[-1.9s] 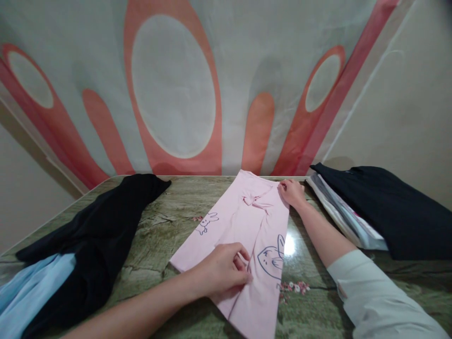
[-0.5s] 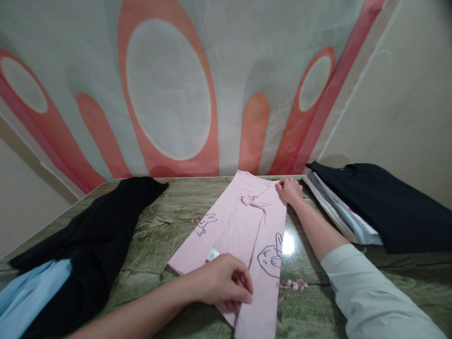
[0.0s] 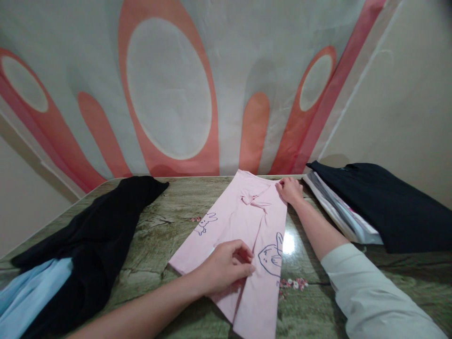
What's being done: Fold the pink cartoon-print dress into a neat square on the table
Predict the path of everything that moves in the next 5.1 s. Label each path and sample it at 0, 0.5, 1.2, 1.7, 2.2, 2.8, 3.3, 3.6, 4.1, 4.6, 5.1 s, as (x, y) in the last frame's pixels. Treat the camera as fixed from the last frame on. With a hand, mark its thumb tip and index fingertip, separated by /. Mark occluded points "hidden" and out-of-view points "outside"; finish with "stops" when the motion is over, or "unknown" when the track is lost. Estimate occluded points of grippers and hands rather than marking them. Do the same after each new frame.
pink cartoon-print dress: (242, 230) (241, 229) (242, 226) (242, 228) (240, 232) (241, 236) (250, 261) (254, 257) (249, 239) (225, 224) (225, 223)
left hand: (256, 272)/(252, 262) (253, 267)/(254, 256) (268, 242)/(270, 234) (274, 247)/(270, 224) (243, 249)/(247, 241) (206, 256)/(205, 233) outside (233, 329)/(248, 304) (276, 243)/(280, 227) (247, 210)/(245, 199) (245, 209)/(243, 198)
right hand: (278, 184)/(281, 184) (278, 184)/(281, 184) (291, 181)/(287, 179) (288, 184)/(287, 185) (285, 183)/(281, 182) (254, 255)/(258, 228) (307, 304)/(287, 277) (330, 329)/(305, 286) (310, 300)/(290, 274) (276, 256)/(274, 236) (260, 219)/(259, 217)

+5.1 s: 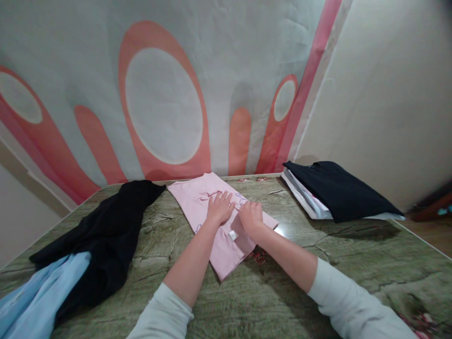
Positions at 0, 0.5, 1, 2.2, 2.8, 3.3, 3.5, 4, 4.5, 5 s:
pink cartoon-print dress: (219, 216) (220, 216) (220, 217) (219, 218) (219, 217) (220, 218) (220, 218) (226, 222) (227, 223) (229, 225)
left hand: (234, 203)/(232, 195) (235, 203)/(232, 194) (234, 203)/(232, 194) (258, 227)/(263, 223) (258, 231)/(260, 231) (247, 228)/(251, 221) (254, 240)/(257, 225) (233, 200)/(230, 197) (235, 195)/(233, 192) (237, 200)/(236, 192)
right hand: (247, 208)/(246, 208) (266, 218)/(266, 221) (273, 226)/(259, 222) (274, 227)/(267, 226) (273, 225)/(269, 231) (271, 236)/(262, 233) (271, 242)/(264, 242) (264, 245)/(264, 245) (262, 252)/(264, 250) (280, 231)/(281, 233)

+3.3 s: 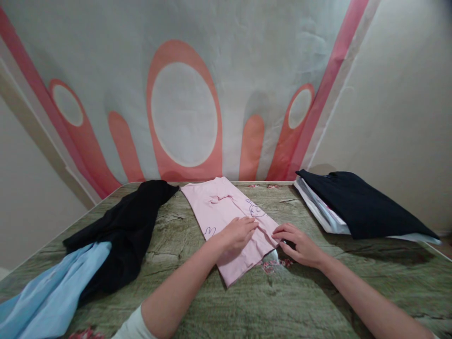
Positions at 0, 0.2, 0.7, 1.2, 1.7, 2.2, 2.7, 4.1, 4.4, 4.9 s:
pink cartoon-print dress: (230, 221) (230, 221) (236, 226) (237, 227) (238, 229) (241, 227) (242, 228) (241, 230) (241, 230) (236, 222)
left hand: (257, 234)/(261, 227) (264, 247)/(267, 232) (243, 205)/(241, 201) (246, 200)/(243, 197) (247, 205)/(247, 196) (275, 261)/(271, 237) (269, 246)/(277, 245) (252, 206)/(254, 200) (252, 205)/(254, 199) (247, 201)/(249, 195)
right hand: (282, 244)/(272, 240) (281, 251)/(273, 250) (274, 253)/(274, 253) (272, 260)/(273, 258) (291, 240)/(293, 243) (297, 226)/(299, 227) (280, 255)/(283, 254) (284, 244)/(272, 238) (288, 247)/(280, 248) (291, 256)/(291, 261)

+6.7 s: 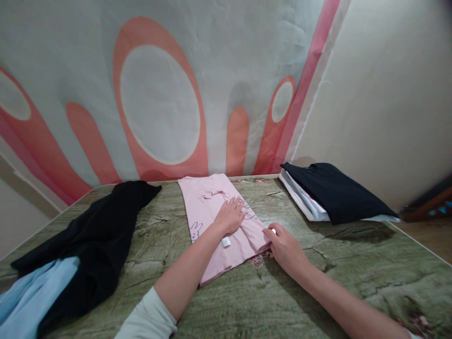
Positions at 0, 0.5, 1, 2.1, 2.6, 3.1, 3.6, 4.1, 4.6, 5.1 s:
pink cartoon-print dress: (220, 218) (221, 219) (220, 218) (223, 220) (223, 220) (224, 220) (224, 220) (224, 220) (225, 220) (228, 222)
left hand: (245, 213)/(245, 202) (248, 217)/(252, 212) (251, 221)/(253, 210) (254, 244)/(251, 244) (258, 245)/(255, 243) (260, 249)/(257, 245) (254, 228)/(257, 222) (254, 239)/(255, 229) (256, 239)/(251, 240) (260, 256)/(258, 247)
right hand: (275, 240)/(264, 235) (276, 239)/(266, 235) (275, 231)/(269, 231) (274, 238)/(268, 234) (274, 237)/(270, 235) (273, 238)/(266, 233) (274, 231)/(264, 226) (268, 225)/(259, 218) (267, 229)/(261, 231) (269, 231)/(263, 231)

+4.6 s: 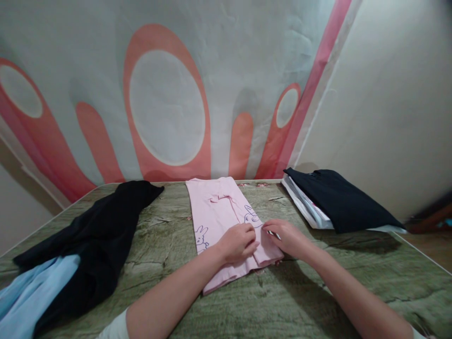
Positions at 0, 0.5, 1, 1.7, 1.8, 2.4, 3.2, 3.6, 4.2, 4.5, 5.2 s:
left hand: (259, 244)/(253, 245) (263, 262)/(260, 252) (257, 245)/(256, 238) (256, 247)/(254, 240) (256, 247)/(254, 240) (239, 212)/(239, 214) (237, 200)/(235, 202) (235, 201)/(231, 201) (241, 206)/(240, 205) (241, 209)/(239, 210) (250, 227)/(246, 217)
right hand: (270, 234)/(264, 236) (272, 236)/(266, 236) (265, 226)/(259, 230) (251, 208)/(246, 200) (249, 205)/(245, 198) (243, 199)/(239, 195) unknown

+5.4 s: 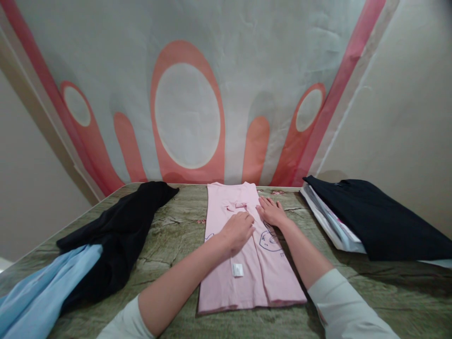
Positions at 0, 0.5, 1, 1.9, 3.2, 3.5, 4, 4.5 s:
left hand: (256, 229)/(254, 225) (252, 227)/(254, 224) (256, 243)/(258, 243) (260, 267)/(264, 267) (267, 285)/(267, 260) (258, 267)/(261, 251) (259, 269)/(265, 256) (260, 274)/(268, 263)

